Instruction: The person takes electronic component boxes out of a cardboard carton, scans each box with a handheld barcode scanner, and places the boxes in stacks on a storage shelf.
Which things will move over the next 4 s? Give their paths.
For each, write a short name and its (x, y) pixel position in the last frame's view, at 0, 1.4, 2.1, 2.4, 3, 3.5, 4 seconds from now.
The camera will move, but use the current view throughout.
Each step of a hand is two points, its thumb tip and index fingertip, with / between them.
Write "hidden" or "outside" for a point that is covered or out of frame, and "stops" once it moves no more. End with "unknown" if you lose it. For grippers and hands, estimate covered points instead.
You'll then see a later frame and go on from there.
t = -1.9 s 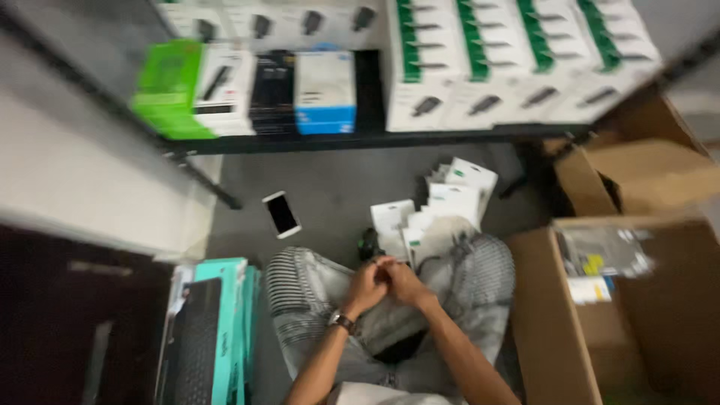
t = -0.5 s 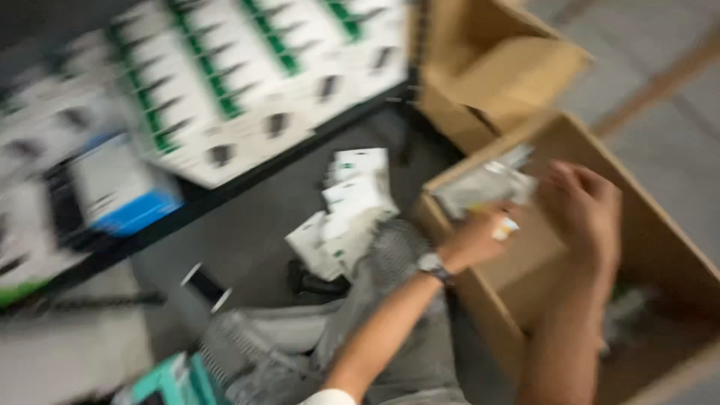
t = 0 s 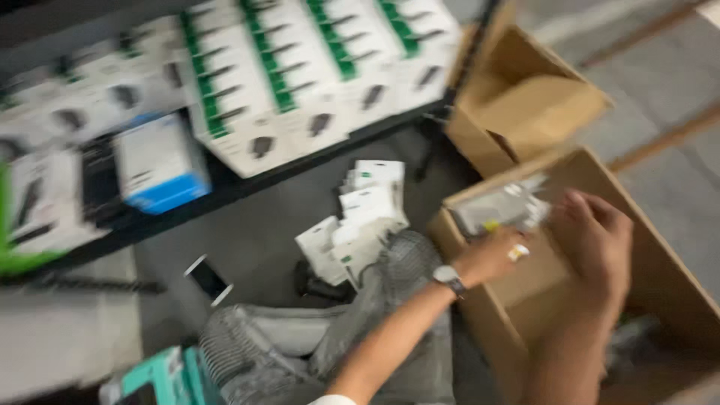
white and blue Anker charger box: (516, 251) (516, 251) (516, 251) (516, 251) (494, 237) (510, 251) (298, 380)
bunch of clear silvery plastic packets: (498, 210) (509, 200) (594, 255) (520, 286) (525, 281) stops
left hand: (524, 260)/(536, 247) (501, 221)/(480, 184) (490, 216)/(477, 184) (489, 216)/(476, 187) (479, 253)/(486, 236) (471, 277)/(456, 220) (332, 310)/(319, 262)
right hand: (572, 199)/(570, 194) (494, 221)/(503, 219) (603, 250)/(620, 251) (525, 313)/(519, 286) (504, 239)/(522, 240) (552, 247)/(575, 239) (368, 306)/(375, 257)

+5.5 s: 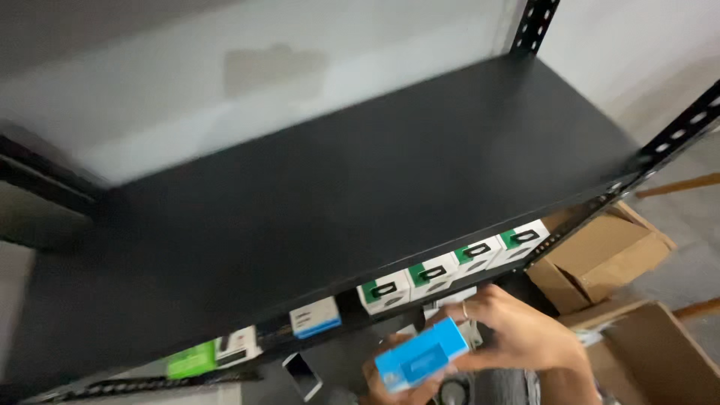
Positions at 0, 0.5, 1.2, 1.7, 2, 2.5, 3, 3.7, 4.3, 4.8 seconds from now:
white and blue Anker charger box: (422, 356) outside outside outside outside outside (292, 368) (292, 401) (312, 393) (294, 357)
black handheld barcode scanner: hidden hidden hidden hidden hidden (437, 348) (394, 374) (342, 308) (332, 286) (348, 331)
left hand: (390, 343)/(389, 356) outside/(406, 377) outside outside/(319, 389) outside/(304, 379) outside/(306, 364) (288, 352)/(300, 344) (294, 347)/(313, 355) (306, 354)/(307, 334) (279, 337)/(299, 333)
right hand: (450, 370)/(431, 338) (437, 403)/(441, 388) outside/(414, 398) (398, 354)/(399, 335) (414, 365)/(397, 356) (438, 373)/(442, 367) outside (319, 367)/(329, 347) (321, 342)/(328, 314) (336, 381)/(344, 371)

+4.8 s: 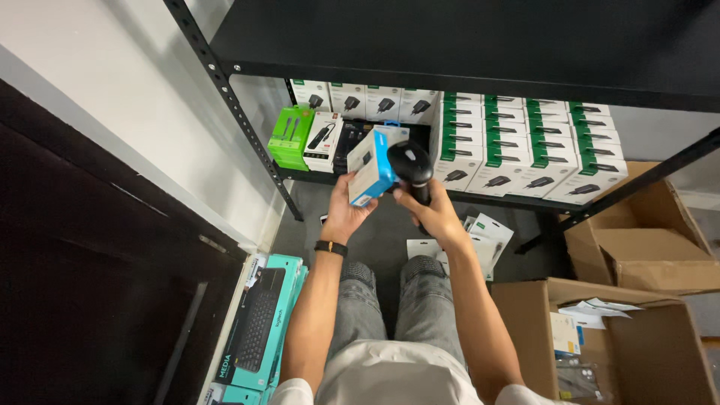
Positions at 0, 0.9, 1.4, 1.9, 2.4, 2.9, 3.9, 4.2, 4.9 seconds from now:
white and blue Anker charger box: (370, 168) (377, 156) (362, 172) (373, 166) (369, 158) (374, 157) (377, 180) (381, 203) (367, 221)
black handheld barcode scanner: (413, 175) (414, 166) (395, 176) (409, 201) (402, 184) (402, 180) (436, 191) (448, 183) (416, 207)
left hand: (353, 165)/(368, 172) (371, 164)/(382, 160) (362, 157)/(372, 161) (350, 155)/(367, 159) (345, 145)/(362, 154) (348, 142)/(367, 150) (355, 165)/(372, 172) (357, 189)/(374, 194) (346, 209)/(362, 217)
right hand: (396, 191)/(404, 190) (382, 184)/(407, 182) (373, 207)/(393, 188) (395, 217)/(392, 216) (386, 199)/(388, 211) (388, 195)/(393, 208) (427, 211)/(436, 210) (439, 208)/(455, 192) (410, 233)/(424, 213)

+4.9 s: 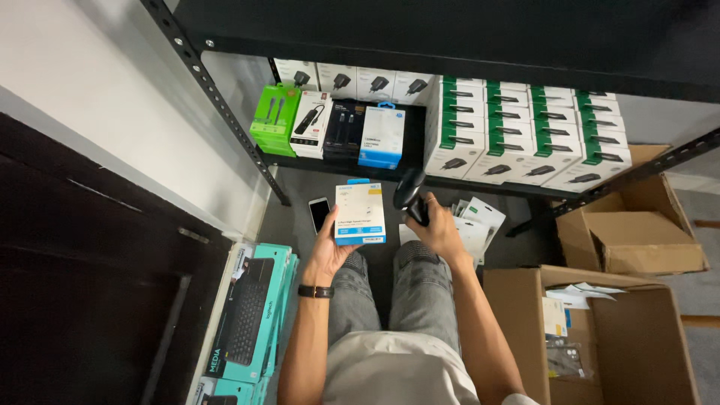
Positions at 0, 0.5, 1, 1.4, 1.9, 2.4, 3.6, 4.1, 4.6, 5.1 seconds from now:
white and blue Anker charger box: (360, 213) (354, 215) (368, 212) (369, 212) (363, 210) (373, 215) (390, 217) (397, 199) (394, 198) (390, 182)
black handheld barcode scanner: (411, 196) (565, 122) (713, 0) (713, 5) outside (682, 18) (577, 144) (690, 52) (684, 15) (679, 12)
left hand: (338, 201)/(354, 207) (329, 211)/(349, 202) (342, 207)/(363, 196) (343, 207)/(365, 197) (335, 205)/(361, 194) (344, 210)/(369, 198) (362, 209)/(386, 202) (371, 190)/(388, 181) (370, 183)/(386, 187) (366, 182)/(393, 198)
right hand: (405, 223)/(419, 202) (528, 177)/(533, 155) (675, 35)/(708, 23) (679, 27)/(714, 4) (690, 37)/outside (657, 56)/(704, 17) (555, 182)/(593, 141) (661, 95)/(716, 44) (669, 52)/(708, 7) (651, 57)/(692, 6)

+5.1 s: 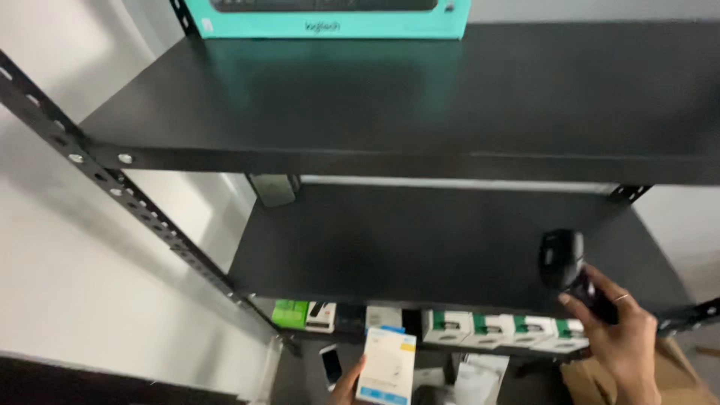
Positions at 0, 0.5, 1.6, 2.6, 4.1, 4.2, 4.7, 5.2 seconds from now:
white and blue Anker charger box: (387, 366) (385, 382) outside outside (300, 241) (287, 237) (270, 219) (265, 221)
black handheld barcode scanner: (571, 271) (578, 305) (593, 268) (616, 255) (610, 273) stops
left hand: (366, 370)/(392, 379) (370, 401)/(369, 361) outside/(389, 388) outside/(355, 390) (283, 254)/(275, 237) (270, 250)/(263, 235) (260, 233)/(245, 222) (257, 236)/(238, 225)
right hand: (562, 302)/(579, 267) (569, 336)/(597, 305) (590, 292)/(610, 269) (606, 278)/(634, 264) (310, 259)/(324, 230) (299, 256)/(314, 226) (287, 240)/(299, 219) (285, 246)/(294, 216)

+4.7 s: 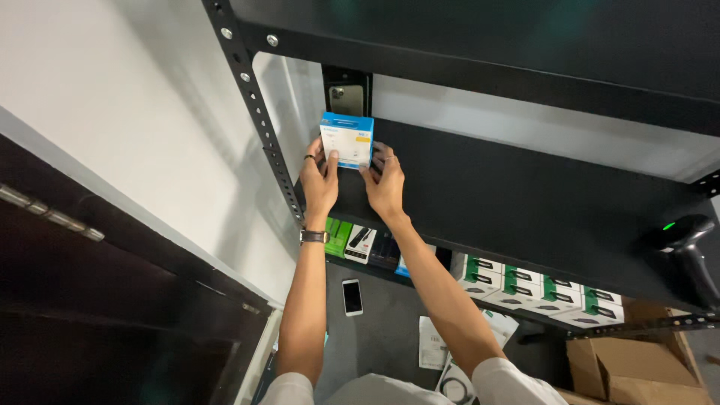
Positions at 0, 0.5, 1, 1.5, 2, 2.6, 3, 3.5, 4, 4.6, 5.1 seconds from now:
white and blue Anker charger box: (347, 141) (341, 141) (340, 142) (338, 154) (338, 154) (338, 154) hidden hidden hidden hidden hidden
left hand: (336, 152)/(322, 139) (334, 153)/(315, 140) (331, 153)/(311, 136) (359, 211)/(329, 185) (389, 384)/(395, 384) outside outside outside outside outside outside
right hand: (360, 163)/(375, 145) (357, 170)/(370, 141) (359, 170)/(370, 141) (380, 223)/(390, 194) (435, 391)/(424, 389) outside outside outside outside outside outside

